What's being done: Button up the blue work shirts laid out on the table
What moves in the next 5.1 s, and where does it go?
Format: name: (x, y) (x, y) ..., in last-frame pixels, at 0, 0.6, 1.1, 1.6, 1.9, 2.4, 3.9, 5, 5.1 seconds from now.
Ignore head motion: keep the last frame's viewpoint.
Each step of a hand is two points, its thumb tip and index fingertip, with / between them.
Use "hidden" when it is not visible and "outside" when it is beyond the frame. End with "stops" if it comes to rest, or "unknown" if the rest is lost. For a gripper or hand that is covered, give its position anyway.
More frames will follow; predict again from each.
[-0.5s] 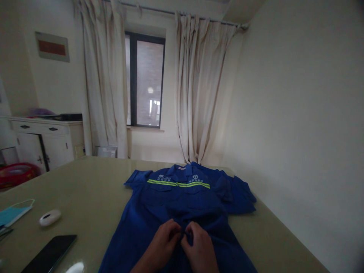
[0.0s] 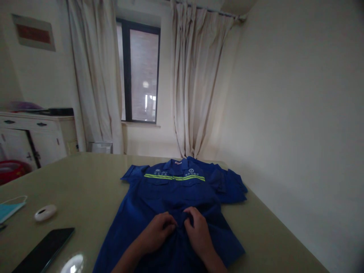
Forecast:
blue work shirt with two chest logos: (171, 207) (173, 213) (172, 209) (173, 204) (172, 205) (172, 206) (171, 217) stops
left hand: (173, 226)/(176, 228) (167, 236)/(171, 239) (161, 215)/(168, 215) (170, 213)/(171, 215) (170, 211)/(171, 213) (170, 210)/(172, 211) (168, 224)/(174, 227) (171, 204)/(174, 203) (172, 204)/(175, 203)
right hand: (188, 219)/(182, 213) (182, 239)/(176, 247) (170, 223)/(171, 216) (178, 218)/(174, 221) (176, 219)/(173, 221) (176, 217)/(172, 221) (179, 212)/(175, 206) (176, 207)/(173, 211) (177, 207)/(174, 211)

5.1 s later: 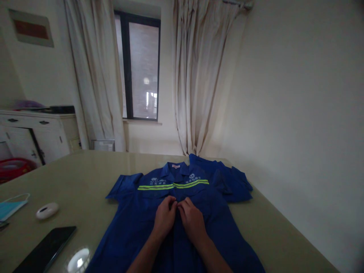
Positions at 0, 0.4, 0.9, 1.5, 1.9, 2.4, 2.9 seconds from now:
left hand: (174, 202)/(178, 201) (176, 210)/(182, 207) (172, 196)/(174, 202) (174, 184)/(174, 184) (174, 184)/(174, 185) (175, 183)/(176, 183) (175, 188)/(179, 186)
right hand: (180, 206)/(177, 210) (185, 207)/(178, 204) (179, 191)/(177, 189) (178, 188)/(176, 190) (178, 188)/(177, 190) (179, 185)/(178, 188) (184, 182)/(180, 180)

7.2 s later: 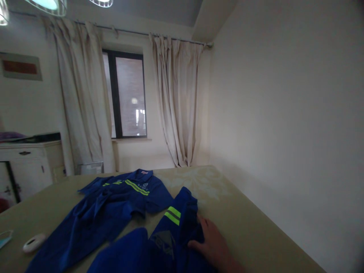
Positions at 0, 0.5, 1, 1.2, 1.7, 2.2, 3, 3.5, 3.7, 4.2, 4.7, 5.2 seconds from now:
dark blue work shirt with neon stripes: (169, 244) (186, 233) (194, 226) (197, 226) (196, 224) (200, 221) (188, 210) (183, 220) (181, 219) (181, 220) (171, 208) (176, 217)
right hand: (191, 244)/(197, 215) (211, 195)/(212, 193) (210, 226)/(216, 204) (213, 230)/(214, 209) (210, 199)/(219, 194) (211, 184)/(209, 187) (168, 224)/(167, 216) (193, 204)/(191, 200) (183, 216)/(184, 199) (201, 204)/(194, 197) (216, 173)/(212, 170) (202, 227)/(198, 215)

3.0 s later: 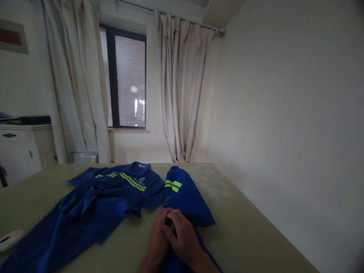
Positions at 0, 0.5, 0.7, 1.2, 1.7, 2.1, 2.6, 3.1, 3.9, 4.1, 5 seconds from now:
dark blue work shirt with neon stripes: (188, 212) (182, 222) (180, 222) (179, 223) (170, 209) (174, 218) (164, 231) (166, 235) (173, 212) (172, 215) (171, 208)
left hand: (173, 220)/(174, 211) (163, 211)/(167, 207) (175, 224)/(174, 207) (148, 198)/(151, 197) (104, 175)/(104, 177) (182, 242)/(194, 228) unknown
right hand: (165, 227)/(164, 218) (195, 206)/(191, 200) (182, 220)/(184, 200) (202, 206)/(195, 198) (219, 173)/(215, 169) (202, 232)/(198, 218) (242, 266)/(234, 264) outside/(171, 256) (175, 215)/(173, 205) (179, 212)/(176, 204) (174, 236)/(172, 223)

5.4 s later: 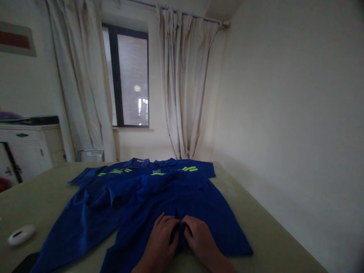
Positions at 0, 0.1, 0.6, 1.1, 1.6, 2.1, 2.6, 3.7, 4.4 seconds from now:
left hand: (176, 231)/(182, 222) (177, 231)/(181, 225) (179, 225)/(177, 234) (179, 222)/(179, 231) (181, 225)/(183, 228) (180, 225)/(183, 229) (176, 226)/(180, 224) (183, 233)/(181, 222) (176, 227)/(180, 225)
right hand: (187, 229)/(179, 228) (187, 225)/(181, 226) (193, 224)/(188, 227) (184, 229)/(182, 229) (185, 224)/(182, 226) (184, 223)/(182, 223) (182, 229)/(180, 229) (185, 218)/(186, 227) (184, 229)/(183, 227)

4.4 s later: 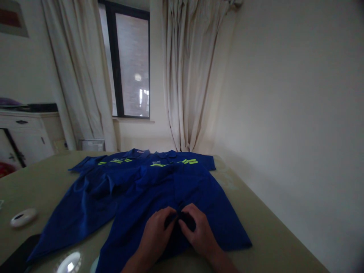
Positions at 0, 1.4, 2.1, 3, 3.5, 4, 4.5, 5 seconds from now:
dark blue work shirt with neon stripes: (173, 197) (174, 197) (174, 197) (176, 205) stops
left hand: (174, 217)/(178, 216) (175, 217)/(178, 220) (177, 219)/(175, 221) (176, 218)/(178, 227) (180, 211)/(182, 212) (180, 210)/(178, 215) (180, 207)/(180, 212) (180, 219)/(185, 215)
right hand: (182, 219)/(181, 218) (184, 217)/(178, 220) (184, 214)/(182, 217) (178, 222)/(181, 214) (188, 220)/(182, 210) (182, 222)/(179, 219) (182, 215)/(180, 220) (187, 211)/(183, 210)

